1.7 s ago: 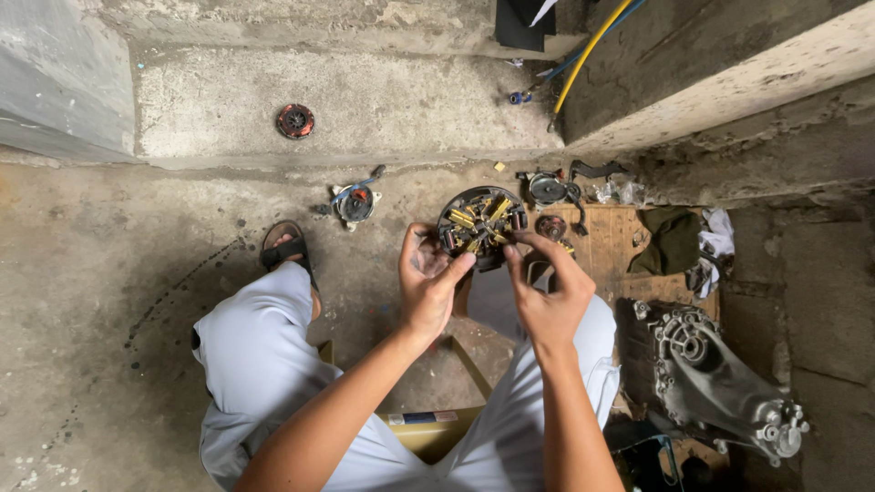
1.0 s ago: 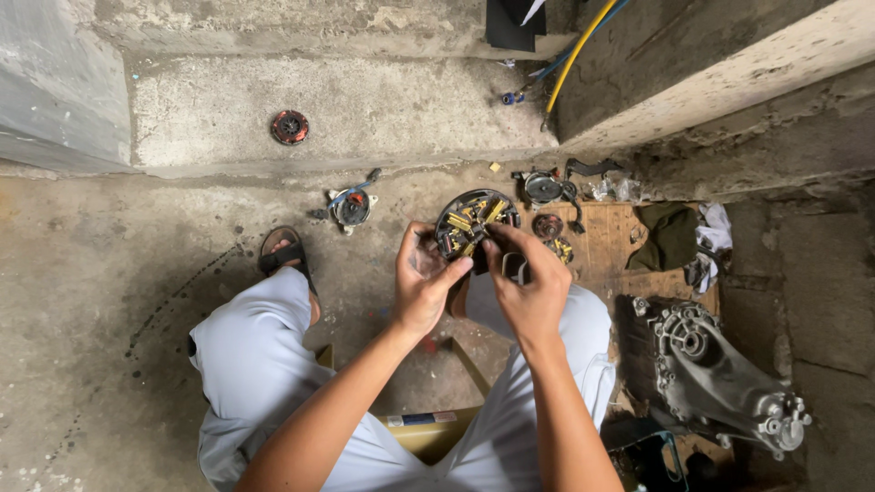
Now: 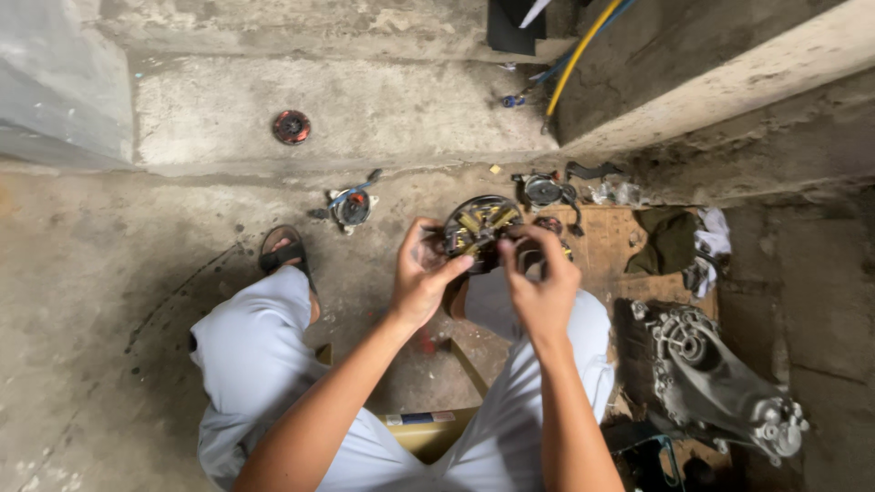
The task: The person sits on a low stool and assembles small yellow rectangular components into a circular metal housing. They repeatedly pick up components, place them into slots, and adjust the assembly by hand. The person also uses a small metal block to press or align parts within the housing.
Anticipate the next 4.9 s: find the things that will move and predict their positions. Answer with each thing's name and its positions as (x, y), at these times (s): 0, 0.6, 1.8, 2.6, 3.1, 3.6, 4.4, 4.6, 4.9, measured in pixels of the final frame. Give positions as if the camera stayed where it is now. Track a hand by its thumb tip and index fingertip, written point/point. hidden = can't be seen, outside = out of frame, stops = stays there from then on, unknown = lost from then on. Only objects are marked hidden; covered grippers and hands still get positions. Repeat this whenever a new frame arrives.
round black brush holder plate with yellow brass slots: (483, 232) (479, 243) (475, 236) (472, 236) (475, 245) (443, 234) (332, 171) (254, 166) (261, 187)
folded gray sandpaper piece: (530, 260) (533, 267) (507, 257) (513, 257) (563, 221) (476, 248) (429, 172) (368, 157) (350, 142)
left hand: (470, 262)/(448, 233) (466, 257)/(464, 228) (472, 256)/(464, 227) (468, 254)/(462, 222) (478, 262)/(468, 231) (448, 249)/(445, 229) (327, 170)/(325, 159) (246, 182)/(241, 170) (255, 199)/(252, 198)
right hand: (507, 244)/(520, 231) (512, 248)/(515, 231) (489, 249)/(491, 227) (488, 248)/(489, 233) (503, 257)/(486, 241) (465, 251)/(456, 229) (403, 143)/(404, 142) (348, 152)/(355, 154) (332, 147)/(345, 138)

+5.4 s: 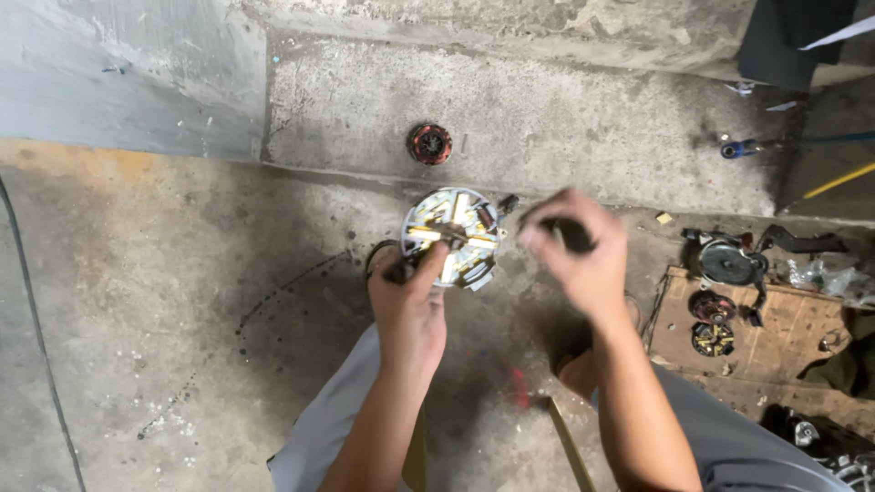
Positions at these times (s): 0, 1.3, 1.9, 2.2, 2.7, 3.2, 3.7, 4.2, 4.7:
round black brush holder plate with yellow brass slots: (451, 238) (461, 219) (425, 232) (459, 220) (542, 223) (549, 222) (544, 225) (385, 199) (413, 219)
folded gray sandpaper piece: (569, 234) (607, 203) (492, 155) (531, 171) (594, 266) (588, 253) (597, 249) (537, 202) (502, 140)
left hand: (438, 249)/(425, 238) (422, 228)/(429, 209) (415, 251)/(399, 229) (457, 242)/(434, 210) (544, 242)/(526, 204) (553, 250)/(534, 211) (539, 241)/(530, 209) (374, 218)/(354, 198) (400, 241)/(380, 217)
right hand: (519, 232)/(526, 227) (569, 213)/(574, 202) (471, 145)/(488, 147) (508, 154)/(513, 145) (570, 255)/(573, 225) (569, 244)/(585, 225) (557, 233)/(566, 219) (511, 154)/(508, 159) (479, 134)/(494, 136)

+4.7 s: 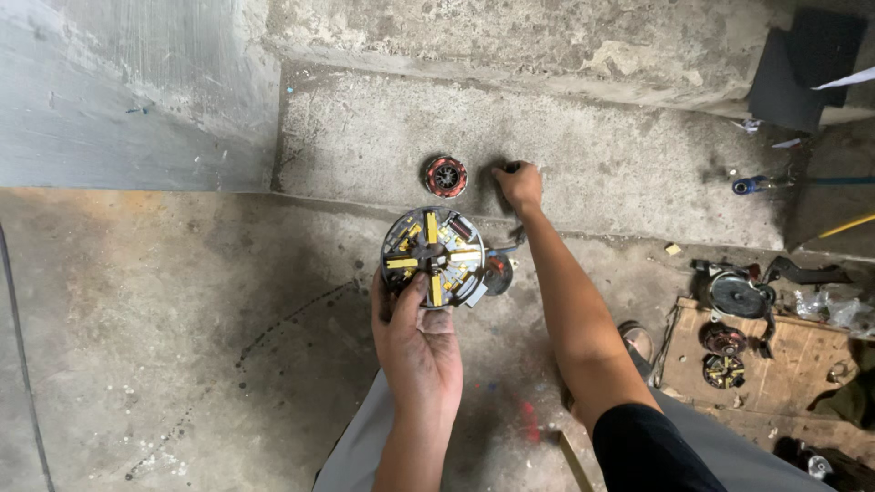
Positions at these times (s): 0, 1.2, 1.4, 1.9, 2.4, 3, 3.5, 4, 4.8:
round black brush holder plate with yellow brass slots: (433, 257) (544, 263) (542, 260) (528, 272) (531, 267) (418, 241) (435, 249) (510, 230) outside
folded gray sandpaper piece: (510, 169) (594, 314) (583, 302) (573, 278) (572, 268) (559, 236) (510, 219) (604, 307) outside
left hand: (420, 280)/(399, 254) (526, 272)/(514, 236) (534, 269)/(524, 235) (530, 273)/(525, 230) (535, 276)/(527, 237) (401, 260)/(387, 236) (426, 266)/(403, 243) (502, 253)/(473, 206) outside
right hand: (487, 163)/(502, 165) (561, 309)/(560, 275) (563, 307)/(552, 271) (546, 298)/(536, 272) (540, 285)/(539, 264) (540, 190)/(537, 190) (497, 169)/(505, 170) (621, 294)/(597, 264) outside/(647, 472)

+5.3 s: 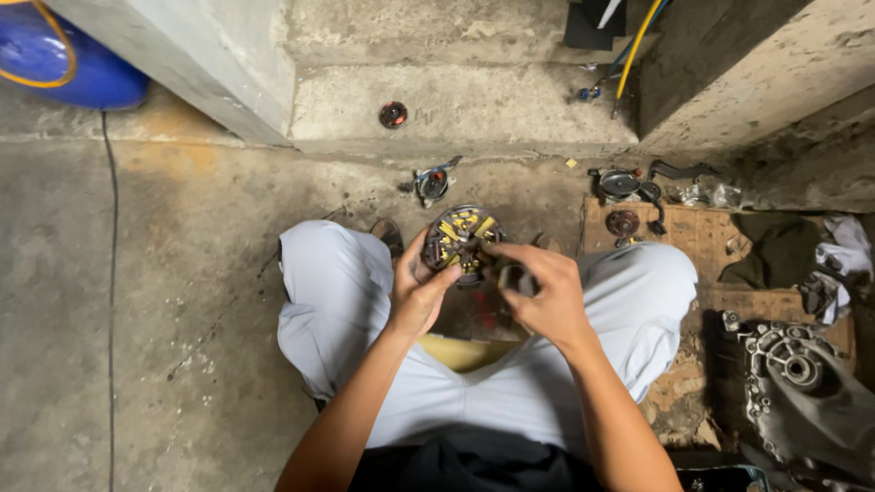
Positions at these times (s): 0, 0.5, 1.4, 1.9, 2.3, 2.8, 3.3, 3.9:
round black brush holder plate with yellow brass slots: (465, 243) (513, 216) (512, 218) (515, 216) (516, 218) (512, 221) (519, 219) (518, 205)
folded gray sandpaper piece: (517, 279) (542, 246) (532, 241) (532, 243) (537, 241) (538, 232) (542, 229) (546, 230)
left hand: (457, 270)/(443, 224) (494, 235)/(492, 197) (497, 228)/(494, 207) (496, 224)/(493, 206) (500, 228)/(496, 207) (497, 223)/(500, 211) (499, 223)/(500, 205) (499, 211)/(496, 190)
right hand: (501, 285)/(498, 251) (523, 244)/(528, 221) (521, 240)/(528, 221) (516, 239)/(525, 220) (518, 235)/(528, 222) (518, 232)/(527, 232) (522, 231)/(532, 227) (527, 230)/(530, 208)

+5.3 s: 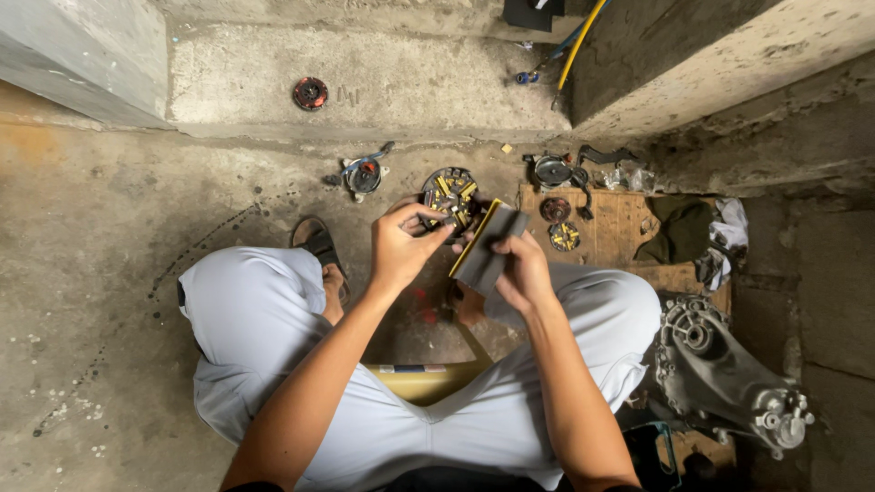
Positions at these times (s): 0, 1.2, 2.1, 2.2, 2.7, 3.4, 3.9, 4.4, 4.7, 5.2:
round black brush holder plate with yellow brass slots: (450, 200) (456, 214) (456, 223) (450, 222) (438, 219) (409, 220) (400, 223) (403, 224) (405, 232) (411, 219)
folded gray sandpaper piece: (488, 246) (482, 244) (508, 237) (507, 228) (481, 227) (462, 230) (460, 207) (454, 216) (459, 224) (453, 235)
left hand: (449, 227)/(442, 217) (457, 235)/(443, 223) (458, 232)/(455, 215) (454, 226)/(451, 211) (460, 225)/(449, 210) (432, 234)/(434, 188) (432, 225)/(427, 189) (431, 226)/(429, 207) (435, 234)/(431, 218) (444, 241)/(438, 229)
right hand: (496, 243)/(482, 217) (490, 235)/(474, 234) (527, 216)/(517, 215) (524, 214)/(520, 216) (494, 218)/(496, 209) (493, 228)/(492, 199) (484, 223)/(492, 191) (479, 226)/(488, 208) (480, 231)/(485, 218) (468, 241)/(472, 231)

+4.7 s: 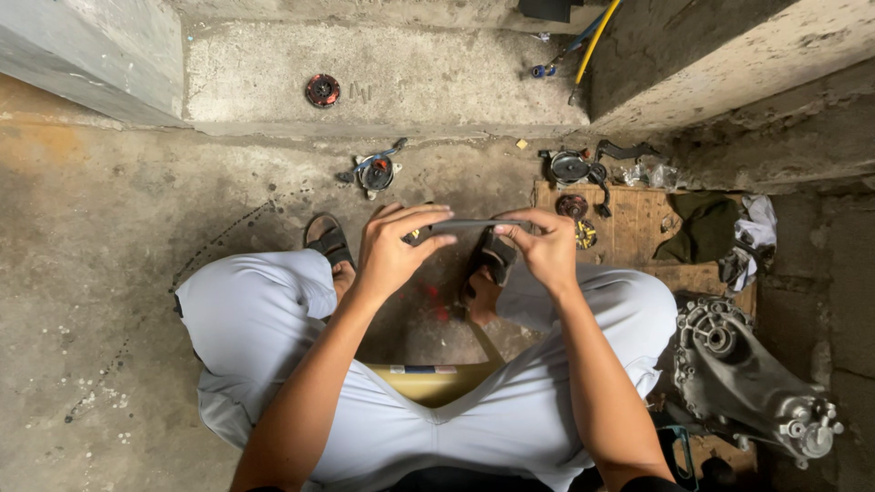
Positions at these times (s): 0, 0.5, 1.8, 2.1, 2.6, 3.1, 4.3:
round black brush holder plate with yellow brass slots: (416, 232) (422, 219) (429, 236) (449, 227) (459, 214) (453, 218) (482, 214)
folded gray sandpaper piece: (472, 224) (465, 236) (483, 212) (526, 212) (492, 233) (539, 207) (506, 254)
left hand: (446, 235)/(443, 218) (455, 242)/(450, 229) (449, 217)/(450, 209) (431, 205)/(440, 191) (440, 223)/(442, 206) (443, 226)/(439, 208) (469, 241)/(463, 222)
right hand: (493, 230)/(498, 217) (481, 241)/(484, 231) (497, 216)/(492, 209) (531, 210)/(527, 200) (499, 232)/(493, 226) (531, 209)/(537, 206) (504, 260)/(511, 256)

